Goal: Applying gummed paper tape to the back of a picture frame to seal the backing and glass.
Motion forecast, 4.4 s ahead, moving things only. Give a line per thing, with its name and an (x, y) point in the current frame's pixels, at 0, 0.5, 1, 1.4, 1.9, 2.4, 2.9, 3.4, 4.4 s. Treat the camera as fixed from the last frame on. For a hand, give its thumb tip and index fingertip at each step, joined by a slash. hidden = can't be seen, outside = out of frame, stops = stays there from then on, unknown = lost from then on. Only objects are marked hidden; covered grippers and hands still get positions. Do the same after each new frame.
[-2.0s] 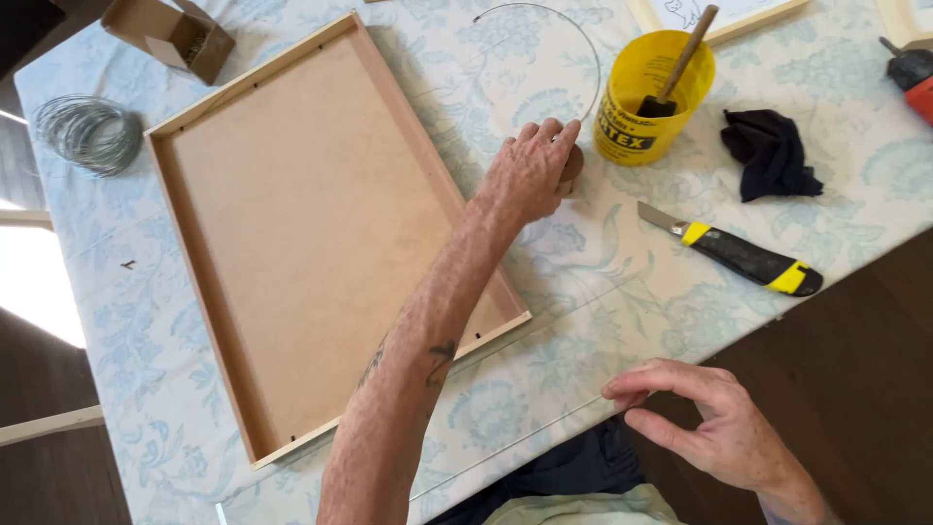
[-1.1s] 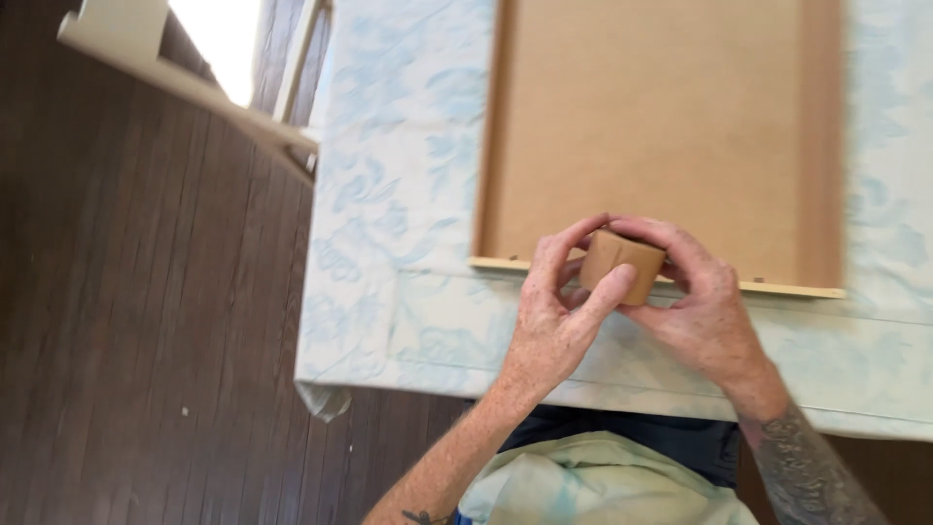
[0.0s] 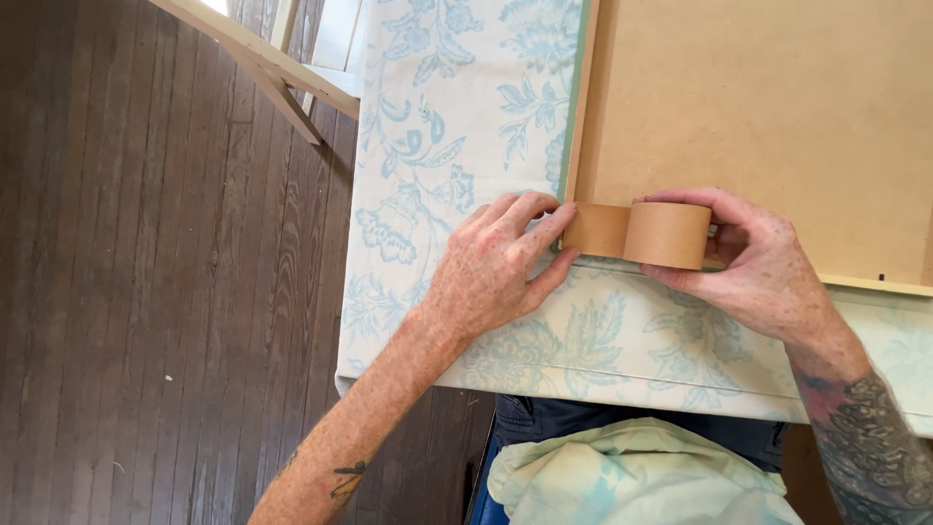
roll of brown gummed paper tape: (668, 235) (667, 236) (668, 236) (667, 236) (670, 236) (670, 237) (672, 236) (671, 238) outside
left hand: (570, 244)/(567, 210) (564, 246)/(569, 204) (568, 241)/(570, 216) (567, 240)/(570, 214) (571, 234)/(572, 214) (562, 230)/(563, 233) (567, 236)/(560, 239) (573, 234)/(554, 240) (585, 248)/(588, 240)
right hand: (645, 274)/(648, 204) (645, 275)/(650, 208) (645, 274)/(651, 209) (646, 275)/(652, 208) (646, 275)/(651, 208) (646, 275)/(651, 207) (650, 277)/(652, 205) (655, 276)/(653, 208) (926, 324)/outside

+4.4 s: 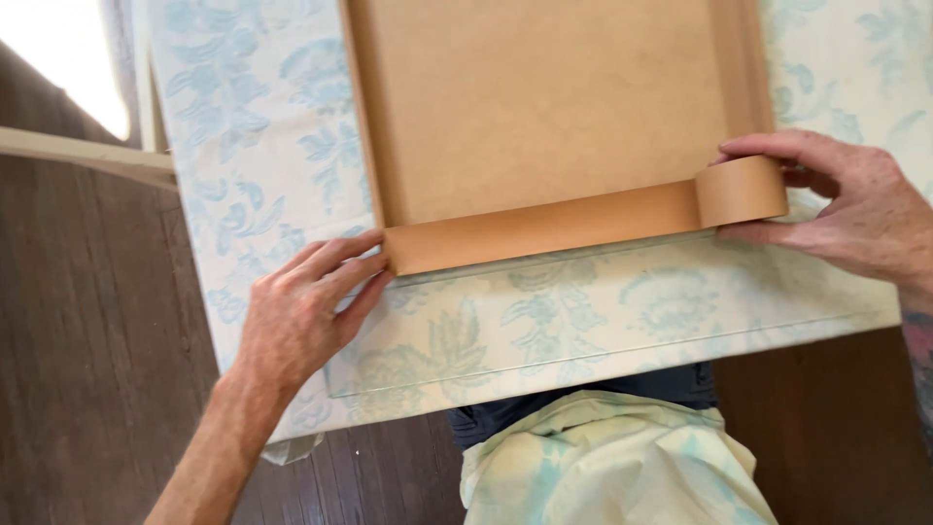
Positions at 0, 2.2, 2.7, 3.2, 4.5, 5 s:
roll of brown gummed paper tape: (741, 191) hidden hidden hidden (830, 193) (833, 191)

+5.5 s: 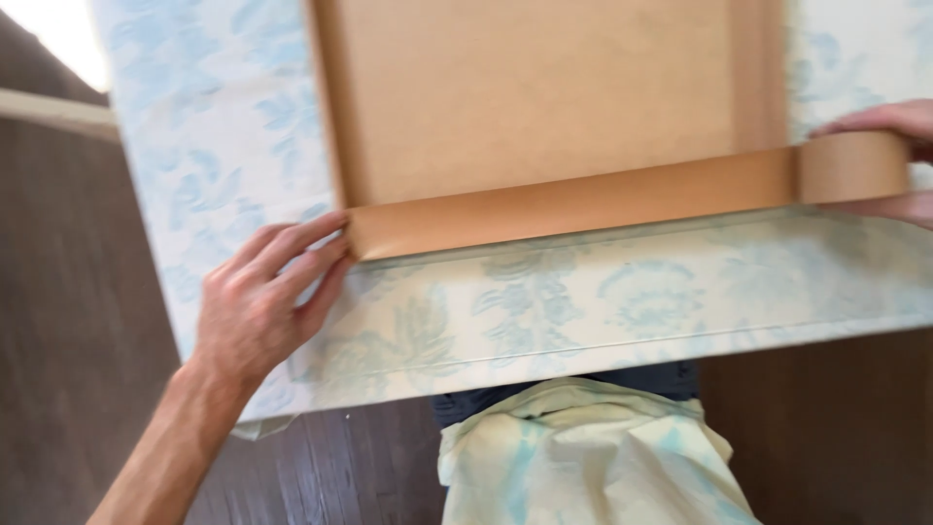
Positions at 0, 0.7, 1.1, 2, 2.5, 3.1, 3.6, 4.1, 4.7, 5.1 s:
roll of brown gummed paper tape: (854, 166) (845, 171) (832, 177) (878, 153) outside outside stops
left hand: (346, 250)/(348, 244) (343, 250)/(342, 254) (342, 256)/(341, 258) (786, 165)/(757, 139) (815, 215)/(807, 170) (863, 306)/(841, 282) outside outside outside outside
right hand: (837, 219)/(830, 132) (829, 214)/(828, 130) (818, 219)/(813, 136) (849, 200)/(855, 111) outside outside outside outside outside outside

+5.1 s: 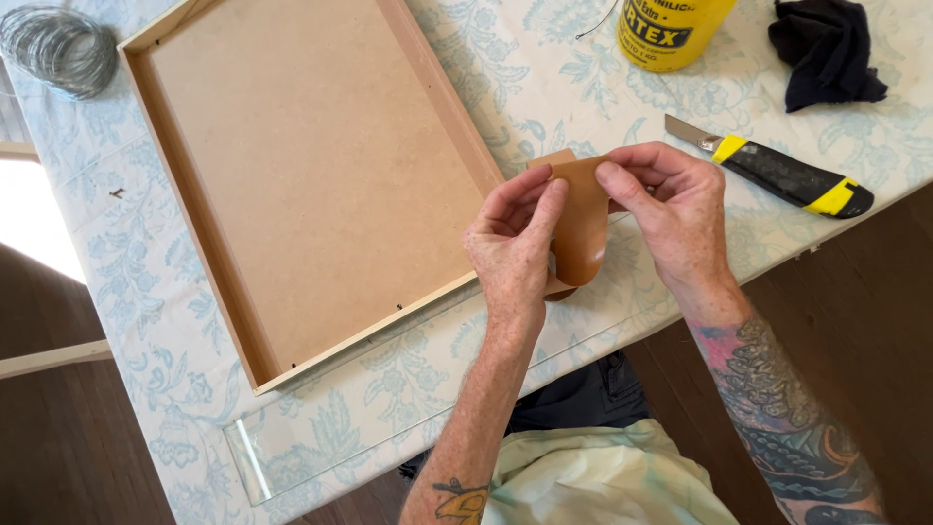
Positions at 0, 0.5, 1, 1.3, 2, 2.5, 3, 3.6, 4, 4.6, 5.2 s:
left hand: (566, 183)/(547, 168) (584, 194)/(555, 160) (577, 199)/(552, 171) (572, 197)/(564, 172) (548, 199)/(540, 197) (583, 208)/(586, 208) (587, 206)/(586, 208) (579, 216)/(584, 206) (539, 212)/(543, 202) (580, 219)/(585, 212) (567, 202)/(576, 194)
right hand: (600, 165)/(606, 155) (577, 178)/(585, 162) (645, 174)/(639, 173) (607, 179)/(606, 174) (607, 187)/(612, 180) (589, 192)/(592, 180) (593, 193)/(598, 198) (607, 213)/(608, 202) (618, 208)/(624, 204) (670, 206)/(673, 205) (780, 201)/(772, 158)

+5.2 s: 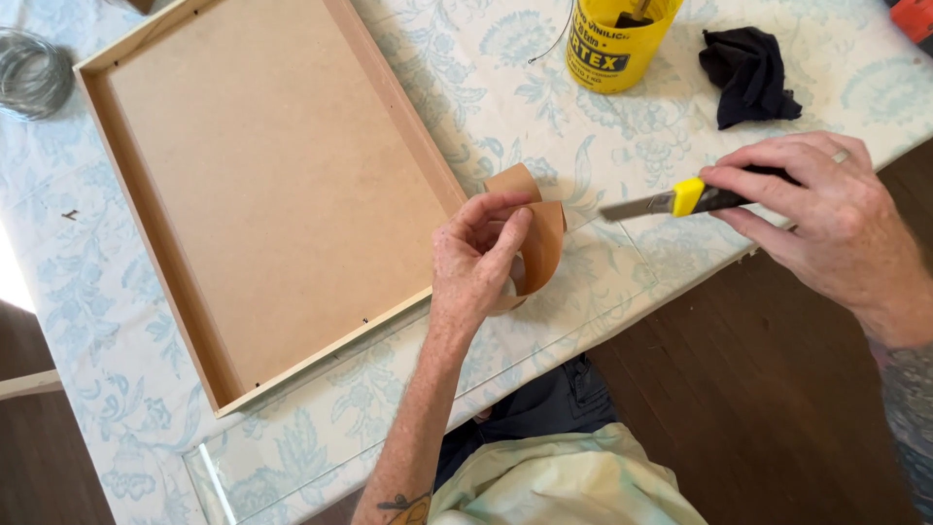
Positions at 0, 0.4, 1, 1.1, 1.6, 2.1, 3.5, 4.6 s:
roll of brown gummed paper tape: (512, 185) (512, 185) (512, 185) (512, 185) (512, 185) (512, 185) hidden (501, 141)
strip of brown gummed paper tape: hidden hidden hidden hidden hidden hidden (547, 239) (427, 330)
black and yellow utility knife: (714, 193) (671, 202) (638, 191) (636, 185) (645, 181) (651, 184) (687, 183) (696, 191)
left hand: (524, 213)/(532, 205) (544, 222)/(546, 203) (565, 229)/(554, 199) (563, 231)/(551, 201) (562, 227)/(555, 211) (564, 230)/(556, 213) (534, 206)/(537, 177) (389, 293)/(426, 271)
right hand: (718, 209)/(708, 169) (682, 200)/(658, 181) (651, 195)/(625, 170) (648, 193)/(626, 164) (652, 188)/(634, 160) (655, 193)/(641, 161) (678, 205)/(676, 152) (514, 128)/(493, 101)

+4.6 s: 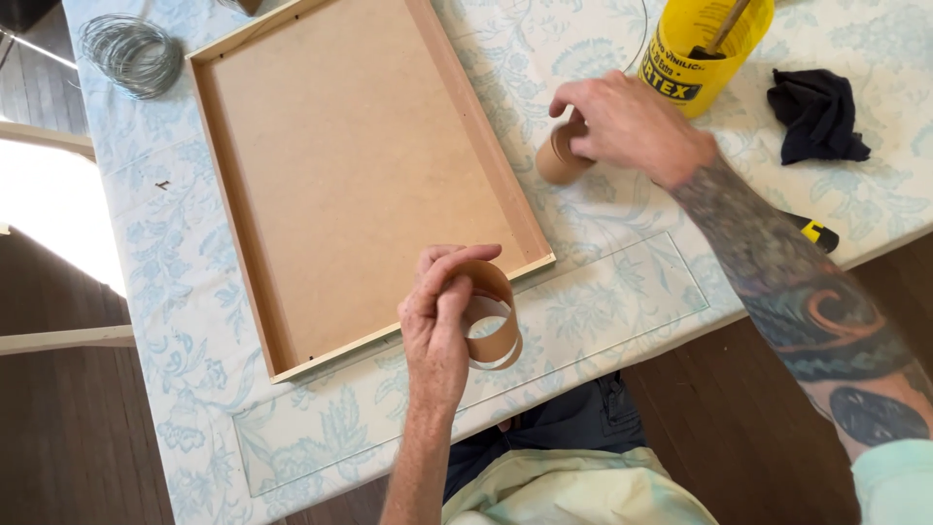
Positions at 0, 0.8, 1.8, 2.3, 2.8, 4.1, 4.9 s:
roll of brown gummed paper tape: (564, 153) (545, 137) stops
strip of brown gummed paper tape: (490, 311) (529, 280) (539, 305) (548, 283) (511, 243) (519, 343) (494, 363)
left hand: (460, 273)/(495, 257) (527, 261)/(492, 208) (521, 219)/(534, 206) (338, 200)/(337, 182) (316, 372)/(302, 362) (276, 325)/(270, 315) (449, 325)/(424, 288)
right hand: (577, 142)/(559, 116) (541, 270)/(517, 235) (559, 275)/(573, 239) (661, 399)/(672, 359) (712, 138)/(708, 112) (687, 384)/(673, 345) (693, 183)/(692, 157)

